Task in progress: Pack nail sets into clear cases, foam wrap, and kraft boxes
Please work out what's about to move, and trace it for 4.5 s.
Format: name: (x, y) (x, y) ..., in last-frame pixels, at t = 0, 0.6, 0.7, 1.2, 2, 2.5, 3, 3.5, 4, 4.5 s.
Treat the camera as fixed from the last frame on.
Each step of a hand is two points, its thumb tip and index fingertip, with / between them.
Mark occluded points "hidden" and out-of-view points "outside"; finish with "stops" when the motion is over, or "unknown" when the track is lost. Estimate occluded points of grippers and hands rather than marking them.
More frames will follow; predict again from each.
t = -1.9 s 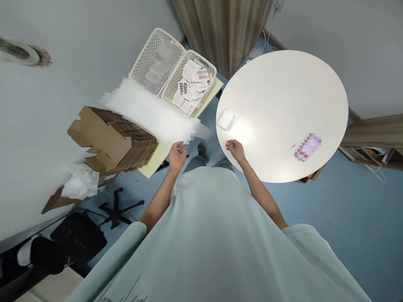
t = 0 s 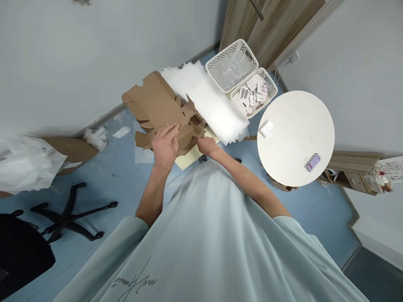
folding kraft cardboard box: (162, 113) (265, 108) (276, 113) (301, 142) (281, 149) stops
left hand: (175, 132)/(181, 126) (246, 139)/(255, 134) (256, 140)/(265, 137) (283, 155)/(287, 158) (261, 155)/(264, 149) (261, 153)/(265, 148) (264, 151)/(268, 142) (267, 148)/(267, 146) (264, 146)/(263, 145) (270, 150)/(269, 147)
right hand: (202, 144)/(194, 139) (288, 130)/(279, 136) (296, 134)/(284, 141) (306, 157)/(298, 160) (289, 159)/(290, 158) (280, 149)/(289, 145) (271, 162)/(285, 150) stops

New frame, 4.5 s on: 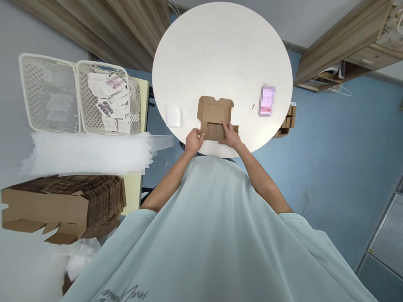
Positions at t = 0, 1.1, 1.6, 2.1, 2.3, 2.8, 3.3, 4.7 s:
white foam-wrapped packet: (174, 116) (174, 116) (174, 116) (174, 116) (174, 116) (174, 116) (174, 116) (216, 132)
left hand: (203, 135)/(201, 132) (201, 136)/(200, 137) (201, 136)/(201, 137) (201, 137)/(201, 138) (201, 137)/(201, 138) (204, 138)/(202, 140) (175, 120)/(163, 114) (210, 135)/(206, 129)
right hand: (217, 143)/(222, 118) (237, 138)/(237, 140) (227, 138)/(227, 140) (227, 132)/(231, 132) (226, 134)/(228, 138) (226, 134)/(227, 138) (234, 137)/(234, 143) (218, 133)/(220, 137)

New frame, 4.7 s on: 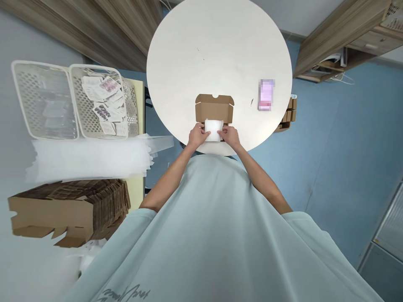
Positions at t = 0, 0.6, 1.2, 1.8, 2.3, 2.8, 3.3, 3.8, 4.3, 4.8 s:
folding kraft cardboard box: (214, 121) (214, 121) (215, 123) (215, 121) (216, 117) (216, 126) (217, 127) (217, 126) (218, 133) (218, 133)
left hand: (209, 133)/(204, 128) (210, 134)/(209, 133) (199, 115)/(186, 105) (204, 108)/(193, 96) (206, 113)/(199, 105) (203, 138)/(205, 132) (202, 138)/(206, 135) (204, 138)/(205, 132) (203, 132)/(206, 134) (204, 137)/(203, 128)
right hand: (217, 131)/(220, 135) (219, 136)/(220, 137) (230, 115)/(237, 110) (222, 106)/(231, 98) (227, 115)/(231, 107) (230, 139)/(228, 132) (226, 138)/(227, 137) (229, 138)/(229, 131) (232, 130)/(230, 133) (230, 137)/(231, 130)

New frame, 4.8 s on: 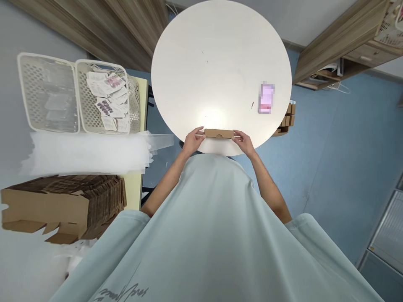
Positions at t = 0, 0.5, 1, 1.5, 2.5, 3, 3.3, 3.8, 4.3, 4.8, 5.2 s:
folding kraft cardboard box: (219, 133) (218, 135) (218, 132) (218, 136) (215, 154) (227, 171) (249, 169) (298, 171) (314, 149) (315, 134) (302, 129)
left hand: (205, 136)/(204, 128) (206, 135)/(206, 130) (206, 136)/(206, 133) (209, 145)/(206, 141) (200, 161)/(199, 159) (213, 181)/(210, 176) (235, 174)/(230, 169) (295, 166)/(285, 161) (310, 152)/(304, 149) (312, 137)/(309, 136) (301, 131)/(299, 131)
right hand: (230, 137)/(231, 131) (229, 137)/(230, 132) (230, 137)/(230, 132) (229, 143)/(231, 142) (227, 170)/(232, 163) (242, 188)/(245, 180) (264, 185)/(262, 180) (321, 178)/(309, 174) (329, 150)/(323, 156) (324, 136)/(324, 139) (309, 128)/(309, 131)

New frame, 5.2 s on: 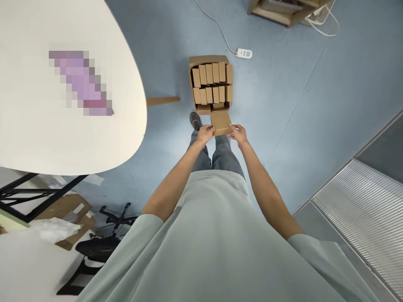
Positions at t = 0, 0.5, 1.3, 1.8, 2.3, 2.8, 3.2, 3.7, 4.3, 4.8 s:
folding kraft cardboard box: (221, 122) (219, 111) (218, 108) (218, 108) (218, 108) hidden hidden hidden hidden hidden
left hand: (215, 128)/(217, 127) (216, 117)/(216, 115) (224, 124)/(223, 123) (224, 149)/(222, 144) (162, 213)/(168, 186) (63, 266)/(79, 237) outside/(4, 259) outside outside outside
right hand: (229, 123)/(230, 127) (224, 109)/(225, 114) (231, 119)/(230, 119) (243, 136)/(244, 135) (201, 181)/(205, 167) (84, 248)/(101, 218) outside/(22, 223) outside outside outside

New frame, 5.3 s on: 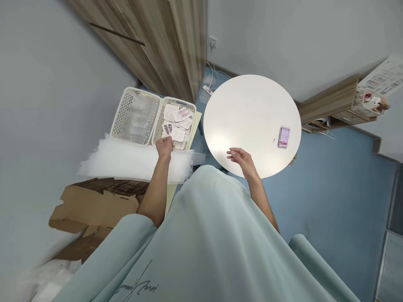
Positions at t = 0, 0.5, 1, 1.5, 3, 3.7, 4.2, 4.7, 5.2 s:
white card of press-on nails: hidden (228, 143) (244, 146) (231, 150) (234, 151) (234, 155) (236, 153) (231, 144) (233, 143)
right hand: (231, 151)/(229, 150) (236, 137)/(234, 140) (251, 144)/(247, 146) (240, 154)/(236, 152) (238, 153)/(238, 154) (245, 150)/(242, 152) (247, 147)/(241, 149) (240, 144)/(239, 144) (244, 138)/(241, 141)

